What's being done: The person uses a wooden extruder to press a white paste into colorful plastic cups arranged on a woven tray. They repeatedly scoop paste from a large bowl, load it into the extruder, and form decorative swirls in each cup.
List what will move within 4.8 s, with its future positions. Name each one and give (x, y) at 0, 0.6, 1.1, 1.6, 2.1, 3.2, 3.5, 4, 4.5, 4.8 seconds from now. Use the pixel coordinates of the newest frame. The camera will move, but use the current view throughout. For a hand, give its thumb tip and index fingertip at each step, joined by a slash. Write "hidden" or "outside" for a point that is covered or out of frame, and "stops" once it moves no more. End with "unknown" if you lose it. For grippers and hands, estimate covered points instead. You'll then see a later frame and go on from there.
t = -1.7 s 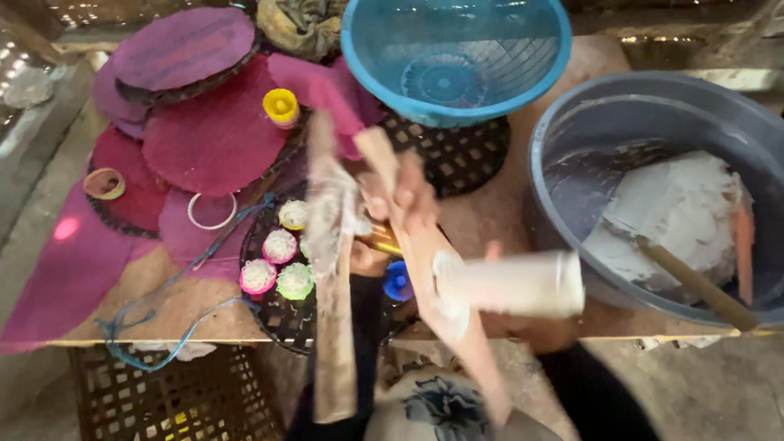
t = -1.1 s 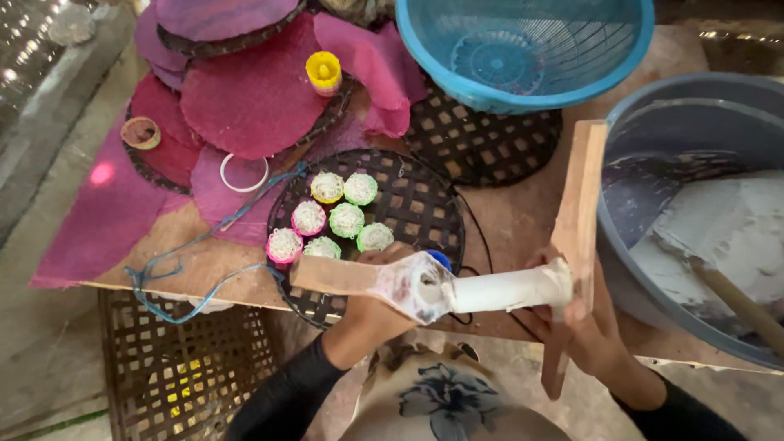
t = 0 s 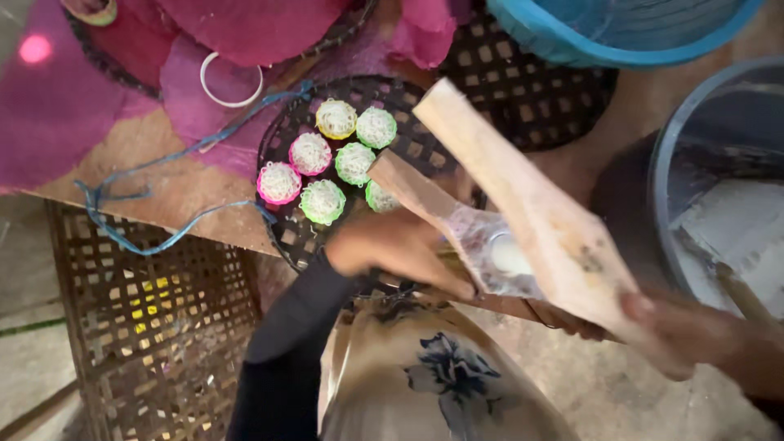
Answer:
wooden extruder barrel with brass nozzle: (492, 251) (502, 239) (474, 250) (478, 244) (466, 247) (495, 247) (505, 228) (513, 210) (325, 258) (202, 290)
wooden extruder plunger with white shaft: (570, 251) (564, 227) (533, 252) (538, 246) (523, 249) (551, 263) (557, 239) (565, 226) (308, 193) (172, 244)
left hand: (459, 282)/(490, 194) (380, 129)/(429, 91) (368, 140)/(398, 128) (382, 129)/(408, 121) (367, 134)/(393, 129) (463, 219)/(474, 206) (450, 235)/(453, 223) (425, 259)/(420, 203) (345, 217)/(325, 190) (244, 249)/(222, 237)
right hand: (632, 299)/(592, 304) (644, 257)/(658, 313) (595, 280)/(607, 299) (591, 277)/(610, 295) (561, 273)/(578, 314) (586, 304)/(558, 304) (585, 285)/(560, 287) (588, 275)/(557, 278) (515, 233)/(480, 229) (462, 261)/(474, 233)

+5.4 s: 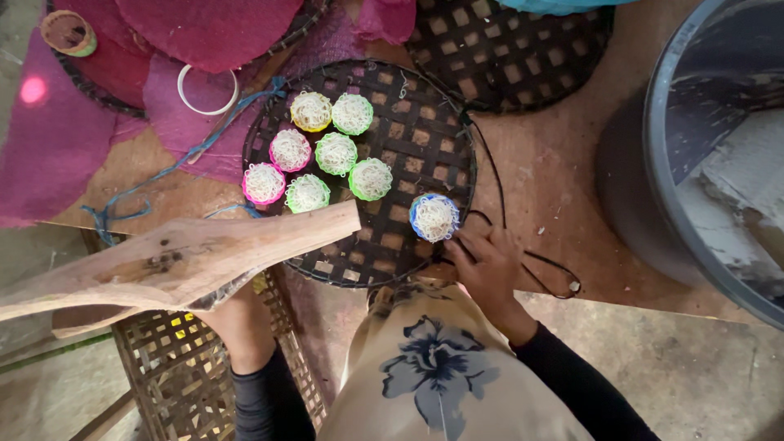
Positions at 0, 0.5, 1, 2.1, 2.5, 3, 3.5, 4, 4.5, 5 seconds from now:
wooden extruder barrel with brass nozzle: (206, 299) (195, 291) (200, 291) (199, 288) (198, 290) (202, 285) (192, 295) (191, 304) (192, 336) (215, 317)
wooden extruder plunger with white shaft: (169, 261) (164, 251) (170, 251) (167, 247) (166, 249) (170, 245) (160, 255) (159, 266) (160, 300) (190, 277)
blue plastic cup: (435, 218) (435, 218) (435, 218) (435, 218) (435, 218) (435, 218) (438, 218) (437, 208) (394, 131) (388, 135)
left hand: (235, 256)/(184, 245) (228, 255)/(179, 243) (235, 255)/(203, 241) (240, 255)/(185, 238) (240, 256)/(181, 239) (241, 254)/(194, 240) (235, 263)/(186, 248) (228, 268)/(175, 255) (223, 294)/(187, 288) (248, 281)/(214, 275)
right hand: (450, 245)/(459, 233) (455, 239)/(461, 234) (474, 223)/(468, 215) (475, 226)/(479, 219) (477, 231)/(476, 217) (471, 226)/(474, 219) (467, 234)/(447, 189) (453, 232)/(448, 145) (405, 152)/(402, 79) (452, 176)/(447, 150)

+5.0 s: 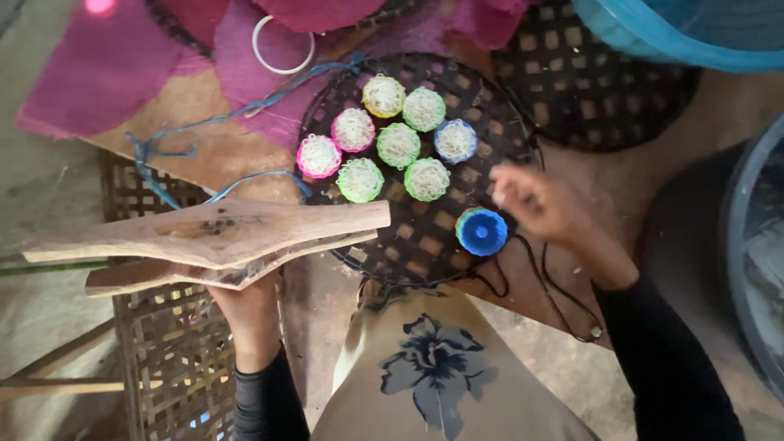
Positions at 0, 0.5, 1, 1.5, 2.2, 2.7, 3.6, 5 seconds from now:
wooden extruder barrel with brass nozzle: (233, 276) (267, 254) (315, 261) (452, 234) (449, 240) (456, 248) (437, 238) (488, 178)
wooden extruder plunger with white shaft: (217, 230) (261, 205) (326, 218) (522, 223) (493, 227) (500, 230) (480, 224) (538, 187)
blue plastic cup: (483, 232) (453, 231) (437, 241) stops
stack of green plastic cups: (463, 228) (438, 250) hidden hidden hidden hidden hidden hidden
left hand: (272, 247)/(241, 234) (311, 235)/(277, 212) (363, 254)/(332, 214) (263, 163)/(347, 61) (326, 129)/(343, 145) (340, 135)/(353, 153) (312, 131)/(326, 146) (437, 252)/(434, 211)
right hand: (496, 194)/(496, 167) (459, 223)/(460, 220) (487, 204)/(472, 194) (578, 255)/(561, 266) (539, 235)/(580, 273) (537, 238)/(590, 291) (525, 245)/(563, 261) (566, 211)/(555, 233)

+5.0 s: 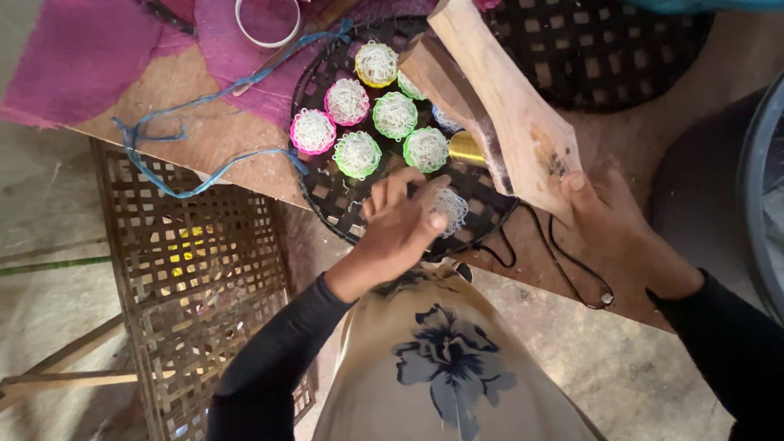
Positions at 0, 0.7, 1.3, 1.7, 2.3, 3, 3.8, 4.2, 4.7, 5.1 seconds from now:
wooden extruder barrel with brass nozzle: (490, 147) (326, 234) (186, 308) (186, 303) (193, 281) (197, 274) (192, 276) (194, 279) (194, 282) (200, 284)
wooden extruder plunger with white shaft: (541, 153) (310, 195) (162, 280) (163, 273) (167, 254) (169, 246) (166, 251) (168, 255) (168, 260) (217, 246)
blue plastic cup: (447, 212) (447, 212) (447, 212) (447, 212) (447, 212) (447, 212) (447, 212) (442, 213) (482, 153) (470, 152)
left hand: (440, 225)/(435, 185) (327, 204)/(315, 177) (224, 280)/(198, 248) (223, 269)/(207, 238) (234, 258)/(231, 232) (228, 237)/(234, 237) (229, 240)/(235, 249) (235, 256)/(239, 255) (240, 263)/(238, 252) (256, 231)/(244, 227)
right hand: (572, 176)/(560, 201) (503, 186)/(462, 208) (460, 199)/(438, 188) (462, 199)/(433, 188) (475, 214)/(459, 181) (473, 241)/(466, 215) (460, 240)/(466, 211) (435, 239)/(466, 176) (472, 174)/(511, 114) (465, 173)/(508, 108)

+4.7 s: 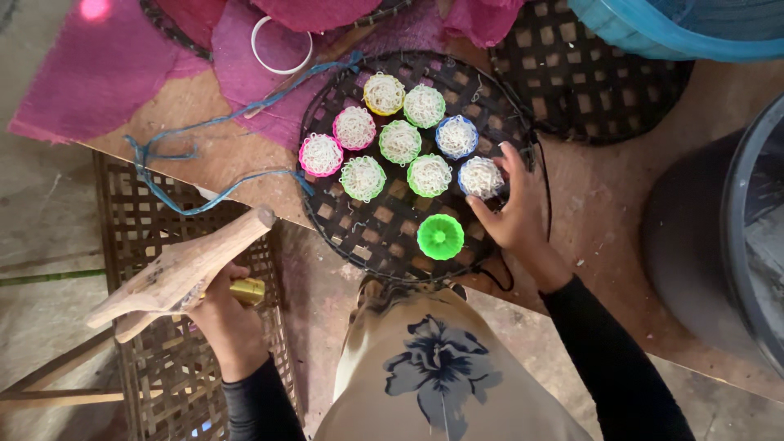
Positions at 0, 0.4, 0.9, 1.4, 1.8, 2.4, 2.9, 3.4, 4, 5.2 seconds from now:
wooden extruder barrel with brass nozzle: (194, 299) (198, 301) (361, 250) (515, 315) (500, 298) (485, 283) (430, 262) (383, 264) (358, 245) (581, 166)
wooden extruder plunger with white shaft: (169, 276) (218, 263) (441, 279) (654, 314) outside (498, 155) (434, 164) (373, 171) (366, 158) (577, 81)
wooden-handled spatula: hidden hidden outside outside (775, 305) (727, 279) outside outside (741, 290) (694, 305)
left hand: (240, 280)/(240, 269) (257, 249)/(246, 245) (441, 278)/(452, 223) (489, 303)/(523, 269) (492, 333)/(515, 301) (434, 176)/(463, 150) (364, 138)/(382, 130) (315, 147)/(328, 139) (300, 149)/(328, 146) (617, 134)/(580, 113)
right hand: (470, 198)/(509, 143) (465, 197)/(507, 138) (617, 176)/(587, 187) (633, 283)/(720, 242) outside (730, 307)/(752, 288) outside outside (768, 304)/(739, 283) (679, 366)/(709, 314)

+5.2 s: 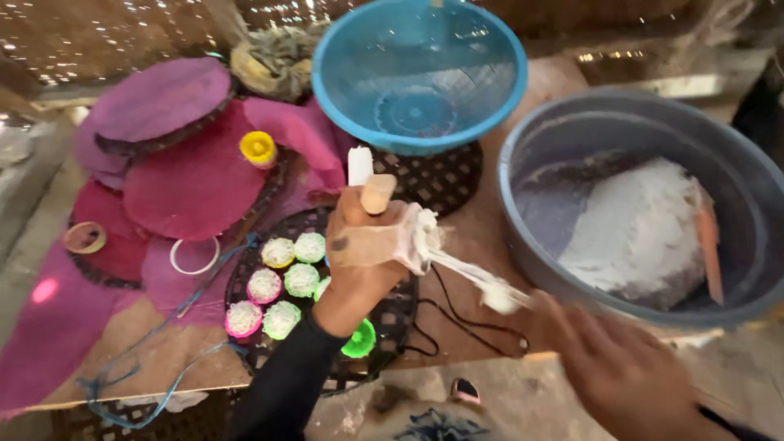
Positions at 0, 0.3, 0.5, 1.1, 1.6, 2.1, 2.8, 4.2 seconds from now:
wooden extruder barrel with brass nozzle: (407, 240) (412, 243) (398, 238) (411, 257) (313, 235) (315, 305) (374, 377) (407, 319)
wooden extruder plunger with white shaft: (371, 196) (380, 203) (360, 202) (371, 212) (348, 200) (408, 347) (451, 334) (440, 289)
wooden-handled spatula: (508, 294) (464, 221) (433, 253) (477, 273) (598, 248) (630, 277) (630, 277) hidden
left hand: (411, 213)/(388, 210) (382, 215)/(417, 217) (356, 215)/(399, 202) (405, 214)/(421, 216) (314, 202)/(326, 200) (356, 257)/(369, 250) (395, 378)/(370, 369) (243, 292)/(274, 271)
right hand: (569, 345)/(548, 295) (501, 295)/(496, 251) (458, 325)/(451, 281) (504, 305)/(503, 275) (639, 306)/(630, 290) (385, 378)/(370, 345) (468, 389)/(448, 291) (518, 284)/(534, 291)

